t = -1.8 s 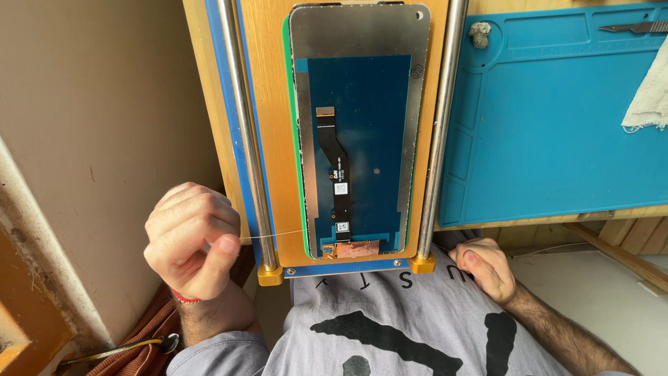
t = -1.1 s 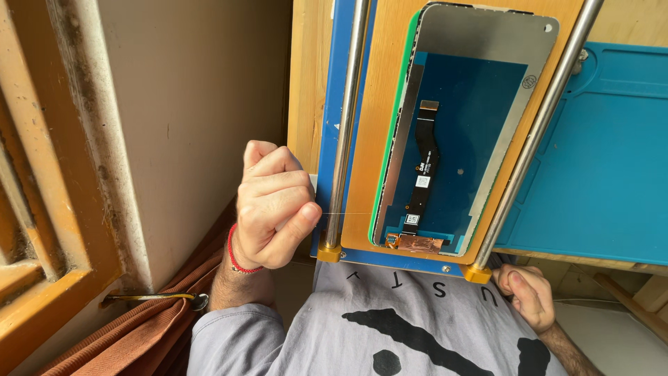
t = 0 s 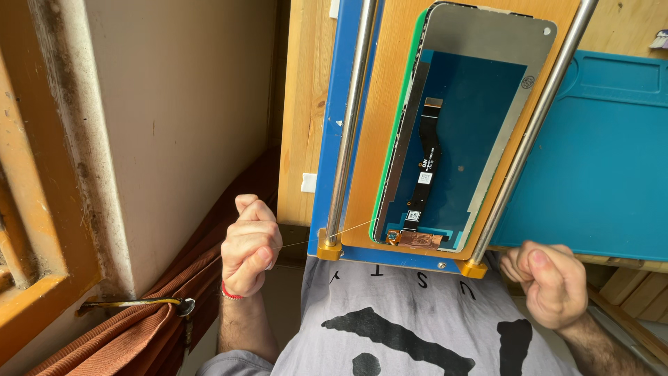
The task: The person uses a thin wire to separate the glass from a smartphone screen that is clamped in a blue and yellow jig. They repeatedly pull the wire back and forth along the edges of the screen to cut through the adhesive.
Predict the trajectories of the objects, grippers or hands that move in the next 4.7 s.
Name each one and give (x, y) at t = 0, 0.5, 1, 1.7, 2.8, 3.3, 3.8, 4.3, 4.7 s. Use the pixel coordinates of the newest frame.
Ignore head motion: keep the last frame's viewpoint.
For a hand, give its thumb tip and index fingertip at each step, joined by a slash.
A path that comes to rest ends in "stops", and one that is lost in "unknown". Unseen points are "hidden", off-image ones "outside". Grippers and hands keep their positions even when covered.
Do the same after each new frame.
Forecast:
thin cutting wire: (329, 236) (323, 243) (324, 244) (304, 243) (299, 224) (303, 224) (309, 226) (332, 234) (340, 239)
left hand: (266, 248)/(259, 267) (246, 267)/(244, 286) (233, 282)/(233, 300) (214, 259)/(213, 283) (280, 212)/(262, 226) (318, 228)/(291, 227) (318, 210)/(292, 227) (291, 232)/(282, 249) (270, 252)/(267, 273)
right hand: (535, 252)/(538, 284) (532, 217)/(532, 249) (519, 218)/(530, 240) (494, 240)/(500, 259) (492, 279)/(483, 301) (490, 282)/(481, 302) (500, 276)/(501, 300) (539, 270)/(538, 298) (557, 239)/(552, 269)

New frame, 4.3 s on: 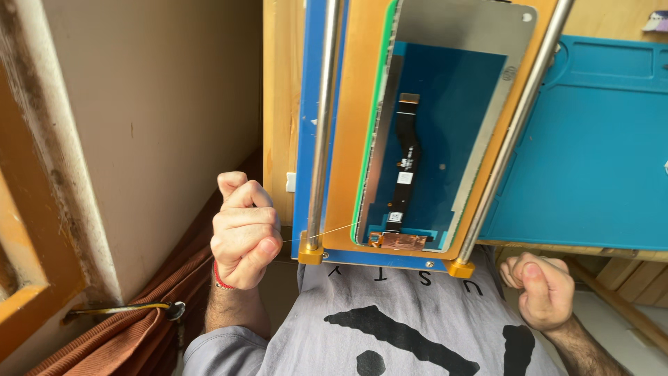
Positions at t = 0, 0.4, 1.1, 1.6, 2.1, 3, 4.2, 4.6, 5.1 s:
thin cutting wire: (318, 234) (327, 238) (303, 246) (296, 245) (285, 237) (288, 216) (278, 202) (261, 195) (266, 191)
left hand: (270, 237)/(265, 253) (251, 257)/(252, 277) (210, 267)/(219, 288) (192, 260)/(210, 276) (177, 233)/(188, 258) (229, 206)/(224, 227) (213, 216)/(210, 244) (207, 200)/(211, 240) (219, 193)/(216, 238)
right hand: (530, 263)/(530, 291) (547, 232)/(543, 262) (519, 213)/(527, 243) (506, 218)/(521, 246) (489, 238)/(486, 257) (533, 308)/(539, 334) (421, 337)/(433, 352) (387, 325)/(418, 348) (406, 340)/(420, 360)

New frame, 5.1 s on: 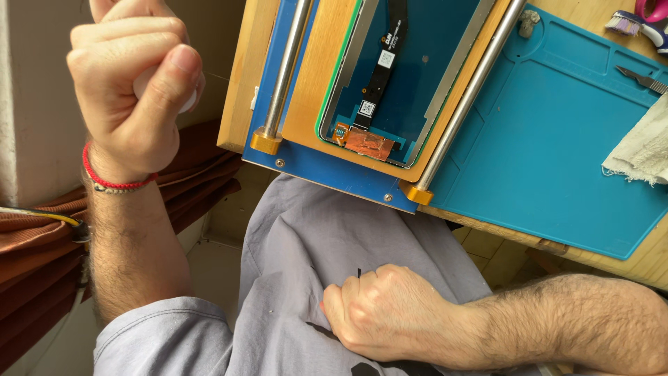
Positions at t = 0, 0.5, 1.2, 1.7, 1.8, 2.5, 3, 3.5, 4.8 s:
thin cutting wire: (240, 84) (267, 87) (282, 94) (269, 114) (272, 110) (283, 96) (300, 101) (296, 99) (278, 103)
left hand: (188, 42)/(170, 114) (220, 47)/(186, 106) (253, 24)/(231, 96) (214, 89)/(194, 129) (219, 87)/(197, 123) (247, 63)/(207, 100) (277, 80)/(220, 104) (272, 69)/(229, 94) (227, 70)/(191, 89)
right hand: (352, 297)/(364, 319) (352, 306)/(360, 321) (355, 303)/(387, 291) (327, 308)/(364, 322) (330, 305)/(361, 319) (325, 309)/(352, 324) (322, 314)/(352, 323) (317, 309)/(347, 317) (326, 280)/(354, 294)

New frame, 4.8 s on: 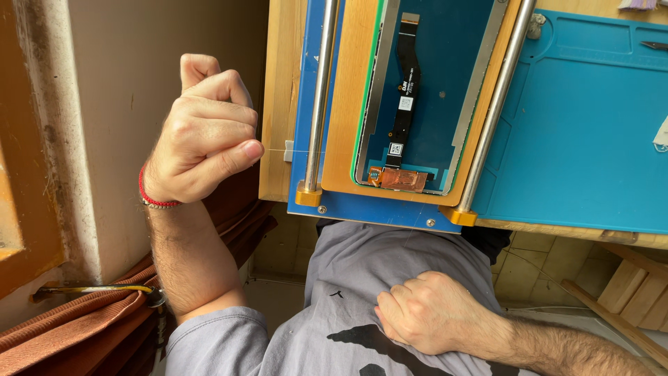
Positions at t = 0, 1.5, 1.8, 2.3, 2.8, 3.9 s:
thin cutting wire: (303, 151) (249, 152) (244, 152) (254, 152) (273, 155) (284, 151)
left hand: (258, 140)/(229, 161) (115, 130)/(116, 163) (102, 124)/(115, 160) (147, 130)/(143, 163) (198, 134)/(190, 163) (224, 125)/(211, 157)
right hand: (376, 307)/(407, 318) (401, 257)/(412, 273) (403, 249)/(410, 266) (405, 255)/(404, 270) (396, 258)/(399, 276) (389, 296)/(399, 308)

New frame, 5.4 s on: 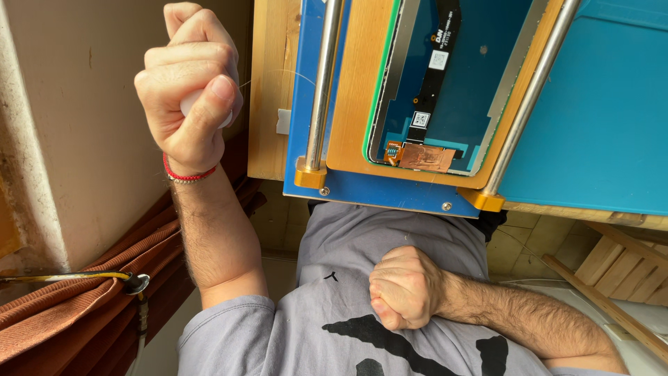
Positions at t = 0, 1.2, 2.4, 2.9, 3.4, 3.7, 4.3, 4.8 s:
thin cutting wire: (297, 75) (302, 83) (307, 109) (302, 121) (283, 137) (274, 153) (260, 162) (251, 155)
left hand: (228, 77)/(217, 119) (258, 90)/(227, 126) (249, 117)/(215, 144) (239, 112)/(211, 134) (196, 126)/(173, 156) (177, 155)/(157, 186) (133, 177)/(142, 205) (94, 160)/(110, 198)
right hand: (376, 298)/(393, 301) (355, 306)/(379, 307) (343, 297)/(368, 296) (347, 295)/(371, 294) (367, 297)/(386, 297) (380, 286)/(394, 290) (399, 256)/(406, 269) (419, 263)/(422, 283)

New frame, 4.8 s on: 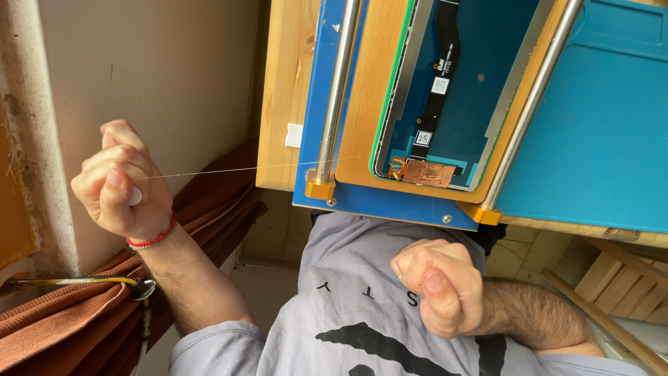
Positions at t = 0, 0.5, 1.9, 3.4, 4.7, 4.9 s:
thin cutting wire: (266, 167) (267, 165) (261, 157) (339, 120) (273, 141) (263, 137)
left hand: (117, 169)/(127, 205) (124, 159)/(136, 195) (120, 134)/(145, 172) (297, 107)/(253, 140) (162, 115)/(167, 158) (135, 105)/(150, 149)
right hand: (425, 273)/(427, 293) (402, 261)/(413, 283) (389, 252)/(401, 277) (355, 317)/(382, 317) (385, 343)/(410, 342) (391, 333)/(412, 334)

